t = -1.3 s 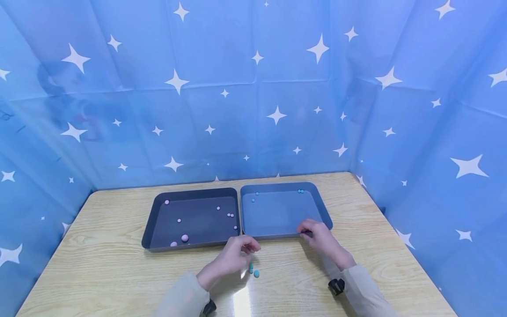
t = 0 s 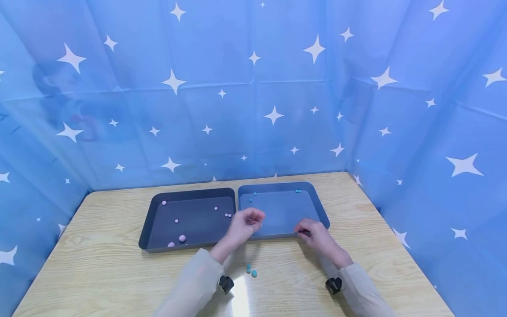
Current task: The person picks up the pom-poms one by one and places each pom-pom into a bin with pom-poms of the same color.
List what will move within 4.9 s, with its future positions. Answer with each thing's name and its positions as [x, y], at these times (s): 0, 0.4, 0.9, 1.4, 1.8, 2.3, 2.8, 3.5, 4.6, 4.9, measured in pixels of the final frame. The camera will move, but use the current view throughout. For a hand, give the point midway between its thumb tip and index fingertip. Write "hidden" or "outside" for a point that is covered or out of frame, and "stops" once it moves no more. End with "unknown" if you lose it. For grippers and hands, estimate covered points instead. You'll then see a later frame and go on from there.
left hand: [268, 222] [273, 211] [276, 202] [283, 194] [286, 189] [285, 188] [283, 193] [281, 207] [266, 248] [263, 255]

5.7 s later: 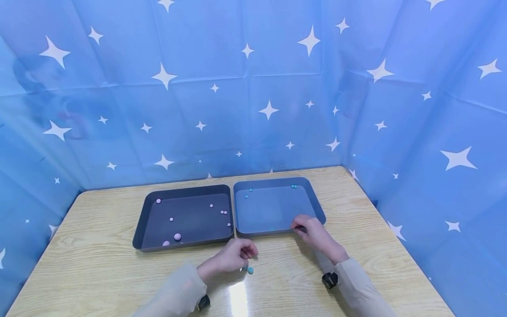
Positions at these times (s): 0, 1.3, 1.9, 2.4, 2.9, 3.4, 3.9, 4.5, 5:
left hand: [256, 259] [255, 258] [261, 232] [267, 212] [273, 195] [278, 186] [283, 181] [281, 178] [280, 178]

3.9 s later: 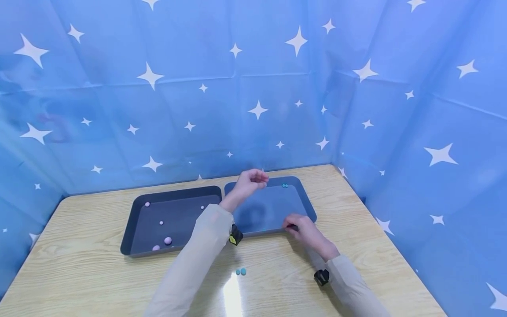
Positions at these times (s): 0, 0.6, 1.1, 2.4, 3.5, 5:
left hand: [274, 181] [272, 178] [271, 178] [263, 209] [251, 247] [247, 271]

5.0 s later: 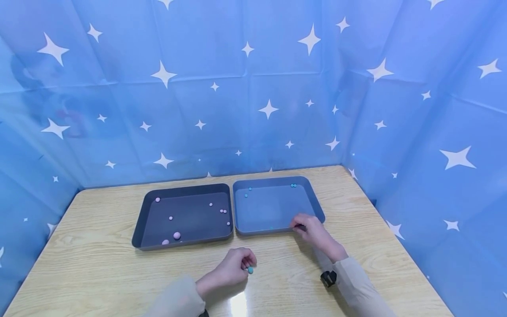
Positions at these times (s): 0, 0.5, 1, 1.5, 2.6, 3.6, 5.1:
left hand: [255, 269] [254, 270] [259, 253] [262, 229] [269, 198] [279, 188] [266, 222]

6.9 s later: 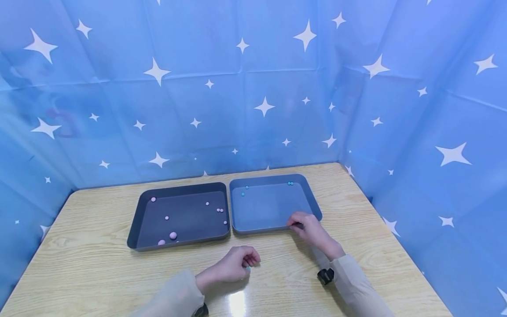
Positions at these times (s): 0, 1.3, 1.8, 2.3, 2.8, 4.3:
left hand: [257, 267] [266, 232] [271, 210] [275, 195] [277, 185] unknown

